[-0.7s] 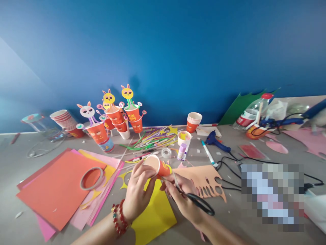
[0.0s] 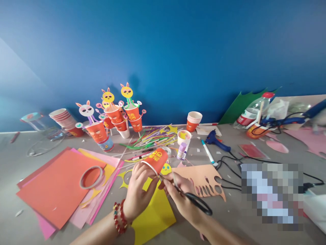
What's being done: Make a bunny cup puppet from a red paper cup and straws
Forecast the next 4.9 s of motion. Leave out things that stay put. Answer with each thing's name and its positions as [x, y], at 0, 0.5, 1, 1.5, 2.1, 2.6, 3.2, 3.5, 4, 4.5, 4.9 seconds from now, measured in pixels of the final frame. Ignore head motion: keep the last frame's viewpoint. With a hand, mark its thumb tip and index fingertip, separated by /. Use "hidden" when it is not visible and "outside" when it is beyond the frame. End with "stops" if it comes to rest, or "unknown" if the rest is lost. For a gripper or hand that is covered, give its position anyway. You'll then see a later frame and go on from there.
red paper cup: [156, 161] [158, 159] [162, 161] [163, 161] [160, 161] [157, 160] [157, 163] stops
black-handled scissors: [183, 193] [182, 192] [180, 194] [178, 197] [180, 194] [180, 197] [181, 186] [180, 185] [177, 203] [178, 197] [178, 194]
right hand: [164, 179]/[162, 186] [164, 179]/[162, 188] [164, 180]/[162, 185] [166, 180]/[166, 187] [163, 180]/[165, 189] [166, 182]/[166, 187] [167, 175]/[170, 186] [167, 174]/[170, 186] [162, 182]/[164, 191] stops

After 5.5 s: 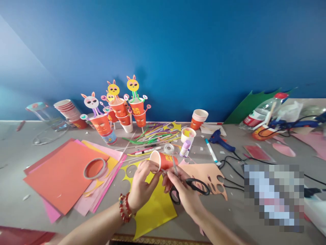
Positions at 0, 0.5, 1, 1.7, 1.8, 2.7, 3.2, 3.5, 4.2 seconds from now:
red paper cup: [163, 161] [156, 180] [150, 191] [145, 199] [146, 198] [145, 197] [144, 201] [143, 203] [145, 199]
black-handled scissors: [182, 184] [181, 186] [182, 193] [181, 213] [179, 206] [176, 196] [178, 210] [180, 220] [181, 210]
left hand: [159, 171]/[160, 173] [156, 169]/[159, 169] [159, 172]/[159, 177] [161, 181]/[159, 186] [160, 179]/[158, 184] [159, 177]/[157, 183] [161, 186]/[157, 190] [162, 188]/[158, 193] [162, 179]/[158, 185]
right hand: [168, 171]/[167, 180] [166, 176]/[172, 185] [166, 183]/[171, 193] [164, 191]/[167, 201] [165, 191]/[167, 201] [161, 188]/[166, 197] [163, 197]/[162, 205] [161, 199]/[163, 208] [166, 194]/[166, 204]

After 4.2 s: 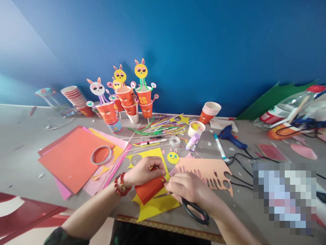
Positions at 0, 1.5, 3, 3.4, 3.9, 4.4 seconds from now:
red paper cup: [150, 188] [155, 182] [153, 187] [158, 174] [157, 179] [157, 183]
black-handled scissors: [186, 202] [198, 179] [175, 179] [189, 173] [193, 186] [192, 185]
left hand: [168, 171]/[163, 176] [157, 161]/[160, 164] [158, 163]/[161, 167] [154, 155]/[157, 159] [156, 162]/[161, 163] [159, 163]/[163, 165]
right hand: [171, 186]/[170, 194] [181, 167]/[177, 165] [174, 186]/[170, 175] [185, 176]/[190, 178] [204, 191]/[204, 191] [202, 188]/[204, 190]

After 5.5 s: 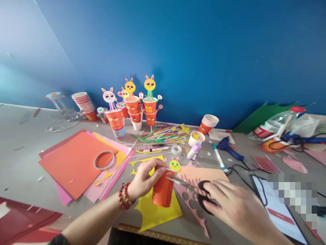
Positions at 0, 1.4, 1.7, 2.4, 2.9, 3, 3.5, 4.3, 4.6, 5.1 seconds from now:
red paper cup: [164, 188] [162, 191] [161, 191] [162, 192] [162, 193] [162, 193] [163, 193] [164, 197] [164, 193] [173, 191]
black-handled scissors: [196, 190] [193, 190] [193, 189] [190, 188] [187, 188] [186, 188] [196, 177] [182, 177] [190, 172] [190, 170]
left hand: [164, 167]/[166, 171] [162, 166]/[167, 164] [159, 165]/[165, 162] [160, 164]/[165, 159] [160, 164]/[164, 157] [159, 164]/[163, 156] [159, 165]/[164, 158] [163, 173]/[171, 169] [161, 171]/[169, 168] [173, 183]/[173, 176]
right hand: [206, 196]/[206, 192] [204, 189]/[204, 193] [203, 189]/[205, 192] [200, 187]/[201, 190] [197, 188]/[196, 189] [196, 186]/[194, 187] [192, 183]/[201, 184] [174, 184]/[175, 179] [180, 177]/[181, 171] [177, 176]/[182, 171]

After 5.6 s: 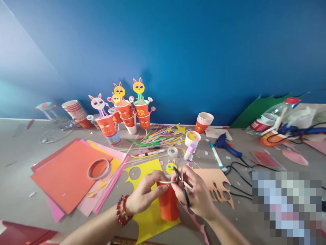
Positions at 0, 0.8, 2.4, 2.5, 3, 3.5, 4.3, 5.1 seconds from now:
red paper cup: [169, 200] [164, 199] [155, 180] [154, 186] [150, 182] [162, 177] [167, 180] [166, 180]
black-handled scissors: [181, 182] [187, 173] [181, 176] [175, 186] [170, 177] [194, 170] [189, 176] [187, 179]
left hand: [167, 184]/[166, 192] [164, 184]/[160, 188] [146, 172]/[164, 168] [143, 175]/[166, 172] [138, 169]/[158, 166] [157, 180]/[160, 157] [161, 176]/[163, 158] [156, 179]/[156, 172]
right hand: [174, 188]/[176, 182] [172, 182]/[176, 177] [172, 180]/[180, 174] [169, 192]/[172, 185] [170, 185]/[168, 171] [191, 167]/[188, 154] [180, 172]/[179, 155] [177, 177]/[176, 160]

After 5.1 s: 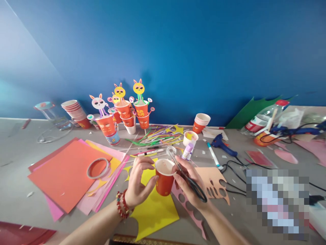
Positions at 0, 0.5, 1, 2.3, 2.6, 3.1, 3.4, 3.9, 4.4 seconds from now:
red paper cup: [165, 177] [165, 179] [160, 174] [159, 168] [157, 165] [155, 162] [157, 162] [154, 161] [152, 158]
black-handled scissors: [186, 176] [184, 177] [187, 188] [181, 188] [180, 187] [179, 187] [179, 187] [180, 184] [180, 182]
left hand: [156, 176]/[156, 169] [162, 181]/[165, 180] [156, 169]/[155, 173] [154, 167]/[155, 170] [155, 168]/[155, 171] [153, 168]/[156, 171] [154, 166]/[158, 166] [154, 167]/[159, 167] [154, 167]/[160, 168]
right hand: [176, 174]/[175, 158] [175, 176]/[172, 160] [182, 179]/[181, 160] [175, 180]/[168, 163] [175, 179]/[168, 163] [174, 176]/[169, 160] [175, 176]/[169, 161] [173, 174]/[167, 159] [175, 171]/[170, 157]

